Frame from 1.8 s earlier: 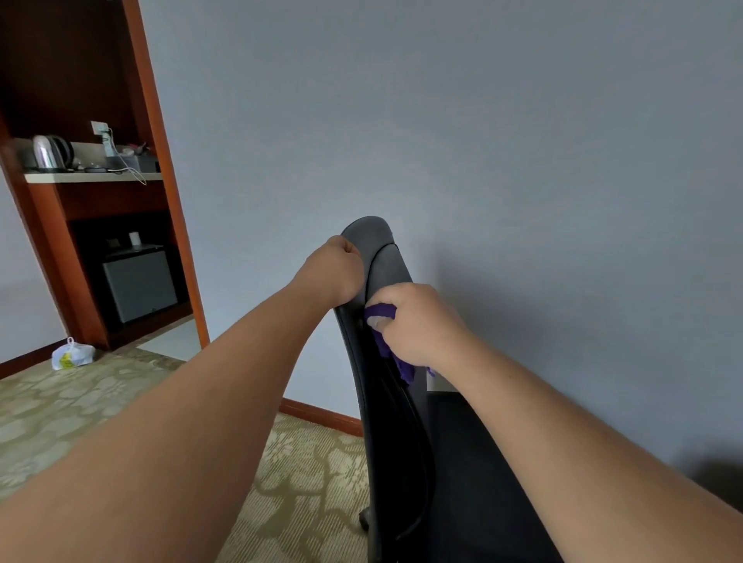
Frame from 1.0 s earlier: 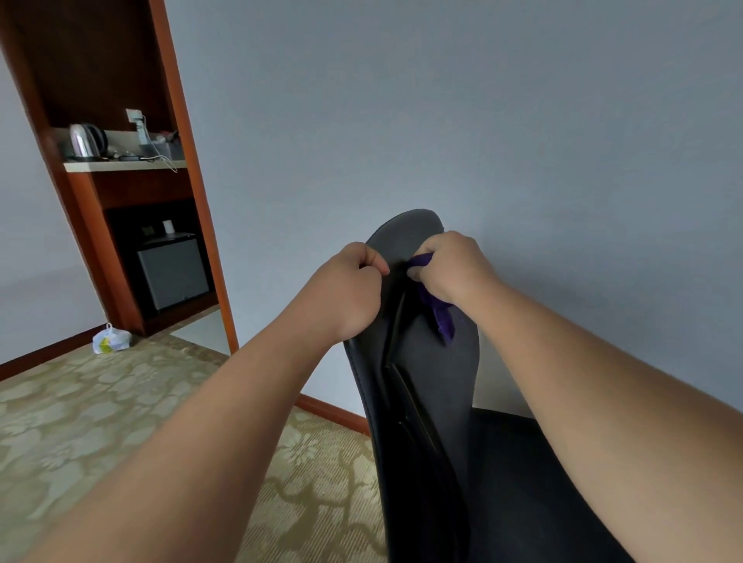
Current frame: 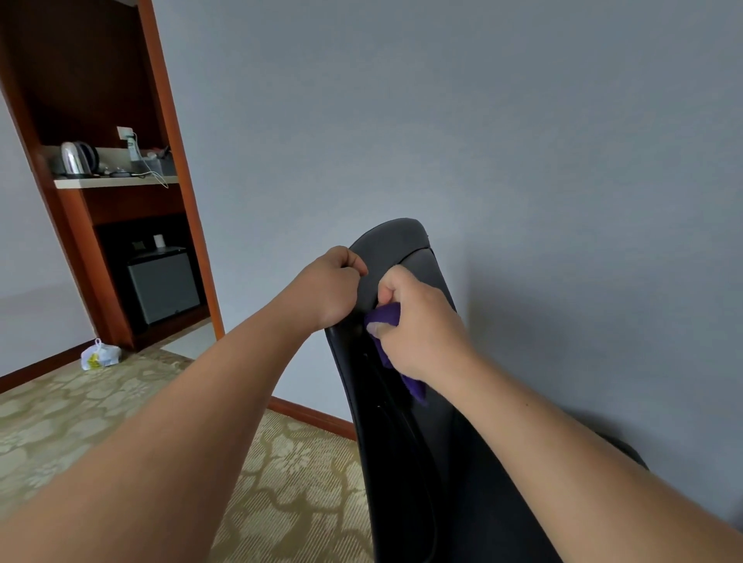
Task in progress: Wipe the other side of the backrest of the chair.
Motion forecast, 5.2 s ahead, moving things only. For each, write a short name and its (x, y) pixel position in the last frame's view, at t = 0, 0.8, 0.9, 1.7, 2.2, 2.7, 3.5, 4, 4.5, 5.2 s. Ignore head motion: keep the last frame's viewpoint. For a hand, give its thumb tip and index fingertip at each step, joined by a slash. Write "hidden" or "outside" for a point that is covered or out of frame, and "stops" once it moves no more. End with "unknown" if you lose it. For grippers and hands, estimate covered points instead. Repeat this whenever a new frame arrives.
purple towel: (389, 337) (414, 288) (414, 290) (429, 359) (410, 312) (412, 279) (406, 275) (406, 271) (425, 272) (408, 277)
black leather office chair: (425, 435) (409, 389) (409, 391) (451, 444) (432, 417) (405, 379) (408, 379) (408, 377) (401, 365) (406, 371)
left hand: (346, 270)/(366, 271) (344, 268)/(363, 272) (344, 268)/(363, 273) (375, 282)/(380, 264) (371, 249)/(360, 249) (366, 239)/(362, 243) (369, 240)/(364, 241) (371, 237)/(365, 243) (370, 238)/(364, 242) (370, 238)/(364, 236)
right hand: (371, 318)/(384, 302) (404, 259)/(404, 251) (401, 264)/(403, 256) (397, 341)/(419, 324) (386, 307)/(407, 296) (399, 258)/(408, 253) (388, 274)/(396, 265) (389, 269)/(398, 261) (407, 246)/(413, 243) (388, 273)/(397, 267)

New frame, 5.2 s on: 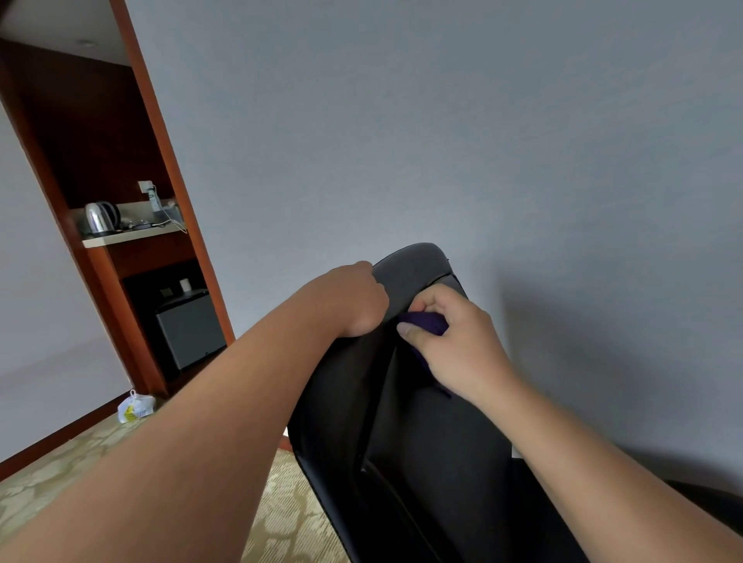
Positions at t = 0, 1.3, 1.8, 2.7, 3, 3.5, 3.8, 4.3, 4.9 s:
purple towel: (426, 329) (449, 294) (434, 312) (462, 284) (457, 287) (428, 313) (445, 289) (454, 294) (413, 339)
black leather office chair: (439, 464) (429, 433) (433, 428) (421, 411) (422, 416) (424, 429) (422, 419) (417, 422) (434, 470)
right hand: (399, 326)/(410, 316) (432, 271)/(437, 264) (409, 299)/(418, 293) (449, 264)/(454, 262) (440, 269)/(444, 265) (400, 305)/(410, 298) (428, 270)/(436, 269) (437, 263)/(443, 273) (390, 296)/(392, 305)

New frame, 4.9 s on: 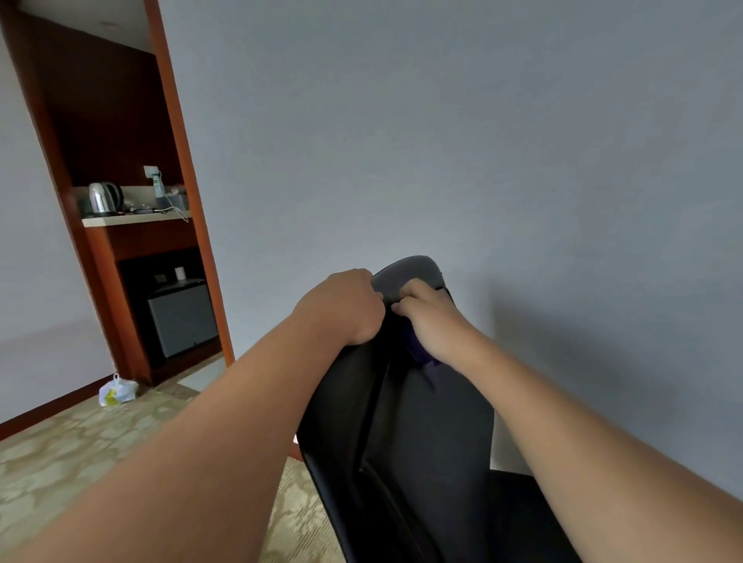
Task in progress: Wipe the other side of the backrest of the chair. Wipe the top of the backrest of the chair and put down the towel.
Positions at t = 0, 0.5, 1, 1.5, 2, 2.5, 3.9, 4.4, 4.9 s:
purple towel: (414, 342) (416, 448) outside outside outside outside hidden hidden hidden
black leather office chair: (425, 464) (458, 555) outside outside outside outside outside outside hidden
left hand: (374, 290)/(367, 289) (363, 308)/(365, 315) (365, 325)/(370, 321) (379, 335)/(382, 334) (395, 328)/(393, 313) (503, 356)/(534, 307) (478, 421)/(475, 500) (416, 444)/(405, 484) unknown
right hand: (396, 301)/(398, 310) (384, 387)/(389, 396) (417, 551)/outside outside outside outside outside unknown

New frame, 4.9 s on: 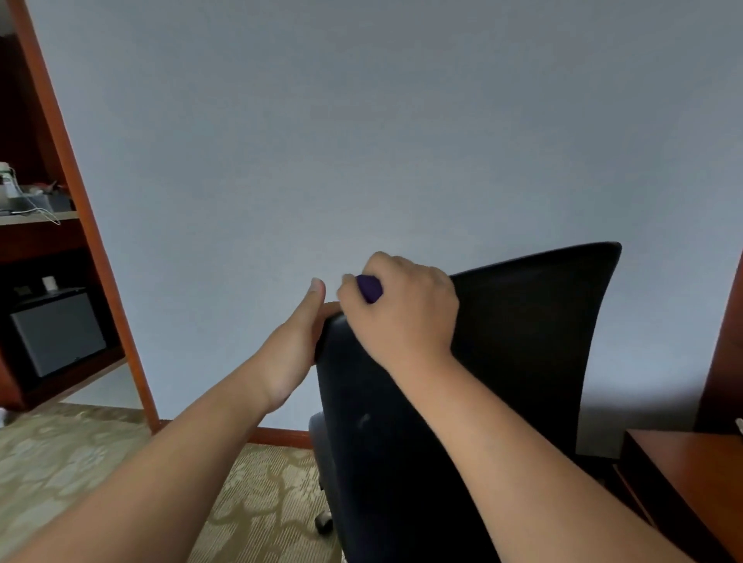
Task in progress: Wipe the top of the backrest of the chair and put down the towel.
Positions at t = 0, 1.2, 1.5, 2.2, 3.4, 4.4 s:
purple towel: (369, 288) (566, 282) (600, 269) (585, 328) (579, 457) (423, 444)
black leather office chair: (470, 435) (517, 437) (531, 428) (518, 417) (493, 395) (493, 395)
left hand: (323, 277)/(374, 310) (538, 274)/(581, 291) (566, 263)/(605, 280) (539, 316)/(562, 311) (461, 400)/(470, 403) (389, 420)/(387, 407)
right hand: (349, 273)/(371, 295) (569, 280)/(564, 267) (604, 271)/(596, 255) (570, 344)/(588, 325) (571, 455)/(588, 468) (417, 420)/(418, 428)

